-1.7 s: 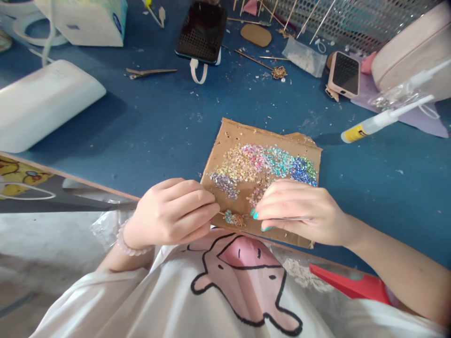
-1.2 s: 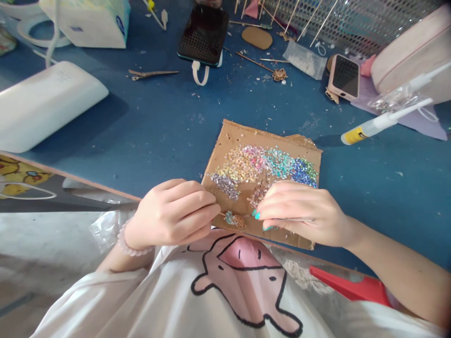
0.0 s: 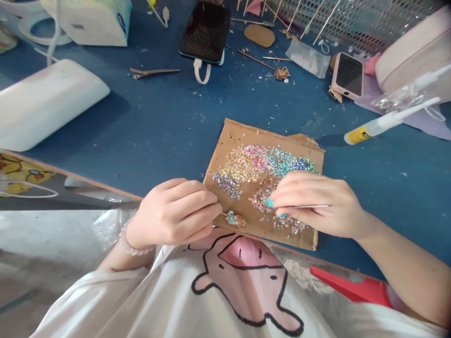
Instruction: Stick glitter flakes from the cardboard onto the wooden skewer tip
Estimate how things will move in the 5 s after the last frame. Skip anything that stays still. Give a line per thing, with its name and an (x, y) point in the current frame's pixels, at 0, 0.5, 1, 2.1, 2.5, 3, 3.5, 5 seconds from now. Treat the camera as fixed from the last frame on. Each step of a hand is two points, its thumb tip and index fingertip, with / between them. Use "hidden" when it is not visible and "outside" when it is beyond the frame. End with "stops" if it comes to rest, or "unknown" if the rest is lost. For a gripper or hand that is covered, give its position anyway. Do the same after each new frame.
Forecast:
metal tweezers: (293, 207) (296, 203) (296, 172) (291, 204) (290, 204) (290, 203) (294, 199) (287, 203)
left hand: (212, 212)/(218, 209) (213, 212)/(218, 208) (214, 213)/(218, 209) (213, 214)/(220, 213) (214, 214)/(218, 210) (215, 212)/(218, 209) (212, 213)/(222, 218) (213, 213)/(218, 209)
right hand: (276, 211)/(273, 212) (278, 207)/(275, 209) (278, 172)/(273, 178) (272, 205)/(269, 207) (271, 206)/(268, 207) (274, 205)/(269, 209) (275, 198)/(271, 206) (269, 203)/(265, 207)

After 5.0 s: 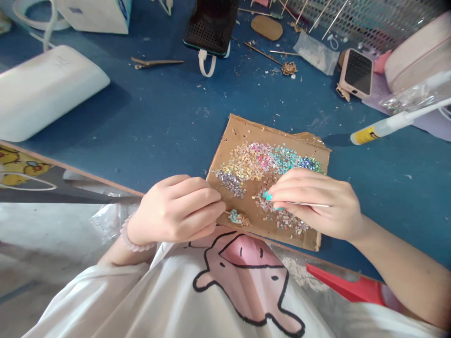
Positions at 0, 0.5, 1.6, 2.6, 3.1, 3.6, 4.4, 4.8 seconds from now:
metal tweezers: (293, 203) (291, 206) (290, 203) (282, 193) (273, 183) (275, 192) stops
right hand: (275, 202)/(270, 206) (273, 207)/(270, 208) (272, 202)/(268, 208) (266, 194)/(263, 200) (261, 180)/(255, 185) (259, 191)/(255, 197) stops

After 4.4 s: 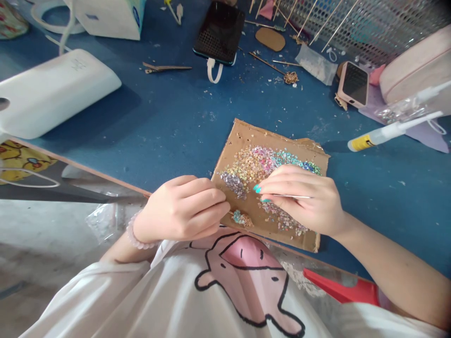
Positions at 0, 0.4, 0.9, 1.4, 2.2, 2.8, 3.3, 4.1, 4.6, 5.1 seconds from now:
metal tweezers: (278, 195) (276, 194) (280, 193) (283, 200) (286, 196) (285, 202) (277, 197) (289, 177) (288, 201) (287, 209)
left hand: (221, 211)/(225, 209) (220, 210)/(225, 209) (219, 211)/(224, 209) (218, 205)/(225, 204) (218, 205)/(225, 204) (215, 202)/(222, 206) stops
right hand: (263, 194)/(259, 201) (260, 193)/(259, 197) (264, 192)/(261, 198) (267, 198)/(263, 204) (270, 198)/(269, 203) (273, 204)/(268, 207) (266, 200)/(260, 203) (292, 188)/(285, 167) (280, 209)/(276, 207) (279, 223)/(269, 213)

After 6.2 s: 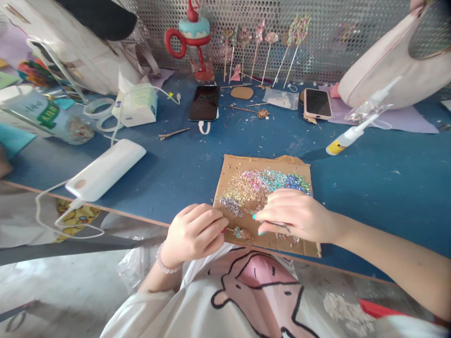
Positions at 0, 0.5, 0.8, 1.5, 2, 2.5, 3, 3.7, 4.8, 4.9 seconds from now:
metal tweezers: (268, 221) (265, 218) (264, 218) (265, 215) (291, 194) (274, 195) (320, 181) (292, 232) (288, 232) (286, 230)
right hand: (259, 230)/(257, 223) (256, 229)/(253, 221) (255, 226)/(251, 221) (256, 221)/(253, 219) (287, 205)/(287, 214) (279, 197)/(258, 196) (293, 196)/(288, 187) (274, 238)/(289, 239) (270, 244)/(282, 241) (267, 243)/(278, 239)

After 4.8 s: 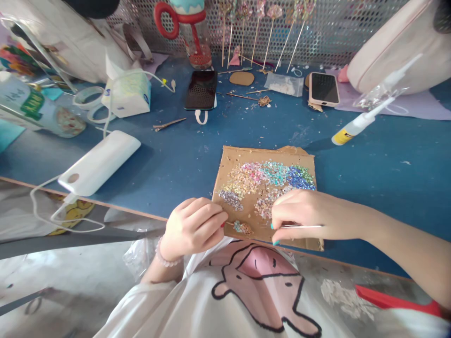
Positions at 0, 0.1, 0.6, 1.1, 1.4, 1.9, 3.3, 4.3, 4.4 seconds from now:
metal tweezers: (290, 226) (288, 224) (274, 212) (273, 206) (271, 208) (271, 207) (269, 199) (283, 214) (283, 213)
right hand: (271, 239)/(283, 235) (268, 238)/(279, 233) (262, 221)/(261, 220) (261, 213)/(260, 213) (260, 214)/(260, 215) (258, 211)/(257, 212) (255, 200)/(253, 205) (273, 225)/(279, 224) (273, 224)/(279, 224)

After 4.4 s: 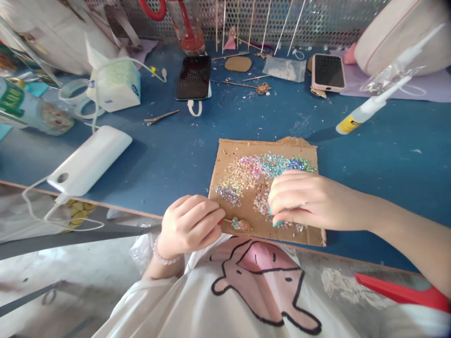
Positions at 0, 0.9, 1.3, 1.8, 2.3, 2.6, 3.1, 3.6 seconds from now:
metal tweezers: (283, 209) (282, 211) (262, 194) (264, 192) (262, 196) (266, 194) (267, 192) (265, 197)
left hand: (214, 215)/(223, 215) (214, 216)/(223, 216) (216, 215)/(223, 215) (216, 216)/(223, 215) (215, 216)/(223, 215) (216, 216)/(223, 215) (216, 216)/(223, 215) (215, 214)/(230, 205)
right hand: (272, 221)/(279, 220) (272, 222)/(277, 223) (247, 197)/(250, 203) (250, 196)/(254, 201) (247, 200)/(250, 204) (250, 198)/(252, 202) (251, 196)/(254, 201) (248, 200)/(250, 204)

